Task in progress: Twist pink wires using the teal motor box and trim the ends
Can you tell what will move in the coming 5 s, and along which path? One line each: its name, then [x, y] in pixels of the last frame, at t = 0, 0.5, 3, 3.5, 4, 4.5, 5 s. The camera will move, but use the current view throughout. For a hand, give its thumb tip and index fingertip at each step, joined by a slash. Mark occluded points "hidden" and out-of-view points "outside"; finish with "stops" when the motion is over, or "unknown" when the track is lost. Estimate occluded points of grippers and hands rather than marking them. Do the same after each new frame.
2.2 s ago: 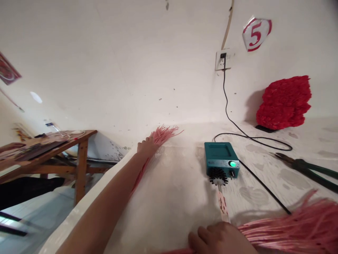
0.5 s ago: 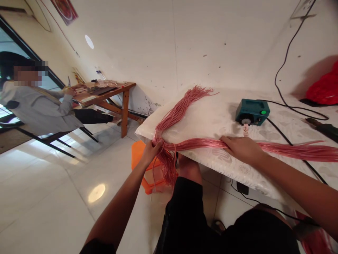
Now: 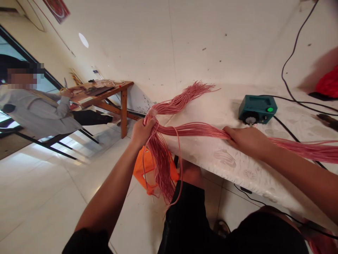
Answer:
bundle of pink wires: [154, 127] [161, 131] [164, 116] [166, 113] [165, 119] [160, 131] [153, 144]
left hand: [155, 119]/[152, 128] [160, 124]/[156, 126] [198, 90]/[196, 86] [199, 89]/[196, 85] [221, 96]/[219, 93] [212, 144]/[213, 140] [210, 149]/[212, 139]
right hand: [227, 137]/[228, 136] [224, 143]/[223, 141] unknown

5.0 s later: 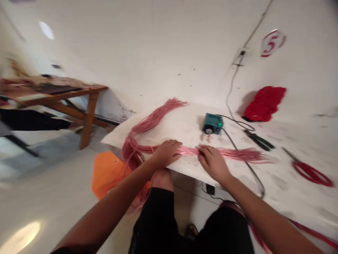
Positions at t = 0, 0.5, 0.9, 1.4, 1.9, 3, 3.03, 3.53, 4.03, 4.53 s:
bundle of pink wires: [130, 147] [127, 141] stops
single pink wire: hidden hidden hidden hidden hidden [202, 173] [202, 174] [195, 199] [179, 233] [176, 226]
left hand: [180, 154]/[182, 146] [179, 151]/[180, 145] [180, 151]/[180, 144] [180, 151]/[179, 145] [180, 151]/[180, 146] [201, 174]/[201, 177] [200, 175]/[200, 179] [186, 197]/[191, 199] [228, 225]/[235, 223] [212, 213]/[220, 219]
right hand: [200, 154]/[197, 148] [224, 199]/[219, 196] [241, 198]/[241, 194] [228, 194]/[224, 195] [222, 222]/[217, 222] [216, 212]/[209, 205] [218, 210]/[212, 200] [246, 198]/[232, 202] unknown

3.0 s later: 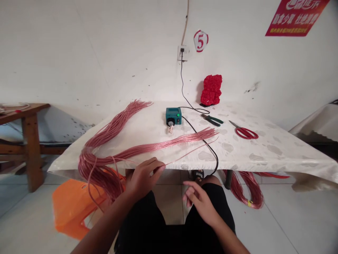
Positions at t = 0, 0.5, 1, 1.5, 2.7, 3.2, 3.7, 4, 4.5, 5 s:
single pink wire: [165, 165] [161, 190] [143, 227] [137, 222] [140, 226] [141, 228] [140, 229] [138, 228] [139, 233] [138, 235]
left hand: [163, 167]/[165, 170] [155, 191]/[161, 192] [187, 198]/[193, 195] [172, 194]/[180, 197] [178, 213]/[181, 215] [181, 216]/[182, 217] [181, 219]/[182, 224] [179, 226]/[179, 233] [186, 230]/[185, 243] [185, 229]/[182, 243]
right hand: [187, 190]/[183, 184] [198, 171]/[192, 179] unknown

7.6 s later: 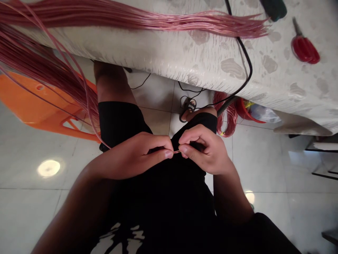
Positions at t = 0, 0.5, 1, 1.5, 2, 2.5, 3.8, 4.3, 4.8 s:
single pink wire: [106, 145] [103, 144] [103, 142] [104, 141] [103, 140] [108, 141] [45, 82] hidden [50, 146]
left hand: [173, 152]/[167, 161] [168, 149]/[163, 158] [168, 136]/[165, 146] [169, 137]/[167, 148] [164, 126]/[172, 124] [166, 130]/[170, 129] unknown
right hand: [181, 150]/[180, 143] [195, 138]/[199, 134] [173, 140]/[179, 150] [196, 122]/[196, 141] [175, 142]/[170, 141] [185, 138]/[179, 140] [176, 135]/[183, 144] unknown

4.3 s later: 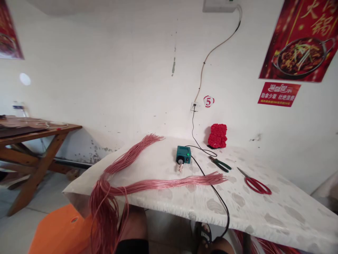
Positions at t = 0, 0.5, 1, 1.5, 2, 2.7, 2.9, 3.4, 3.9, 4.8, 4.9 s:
single pink wire: [121, 229] outside outside outside outside outside outside outside outside outside outside
left hand: [155, 194]/[161, 198] outside outside outside outside outside outside outside outside outside outside

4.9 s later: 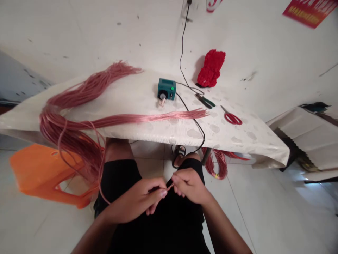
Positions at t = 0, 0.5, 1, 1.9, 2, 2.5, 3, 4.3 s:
single pink wire: [106, 200] [112, 196] [117, 196] [120, 194] stops
left hand: [166, 188]/[163, 200] [159, 179]/[159, 192] [161, 181]/[163, 185] [162, 182]/[164, 186] stops
right hand: [174, 175]/[177, 191] [167, 177]/[168, 189] [167, 181]/[173, 194] [167, 181]/[167, 180] stops

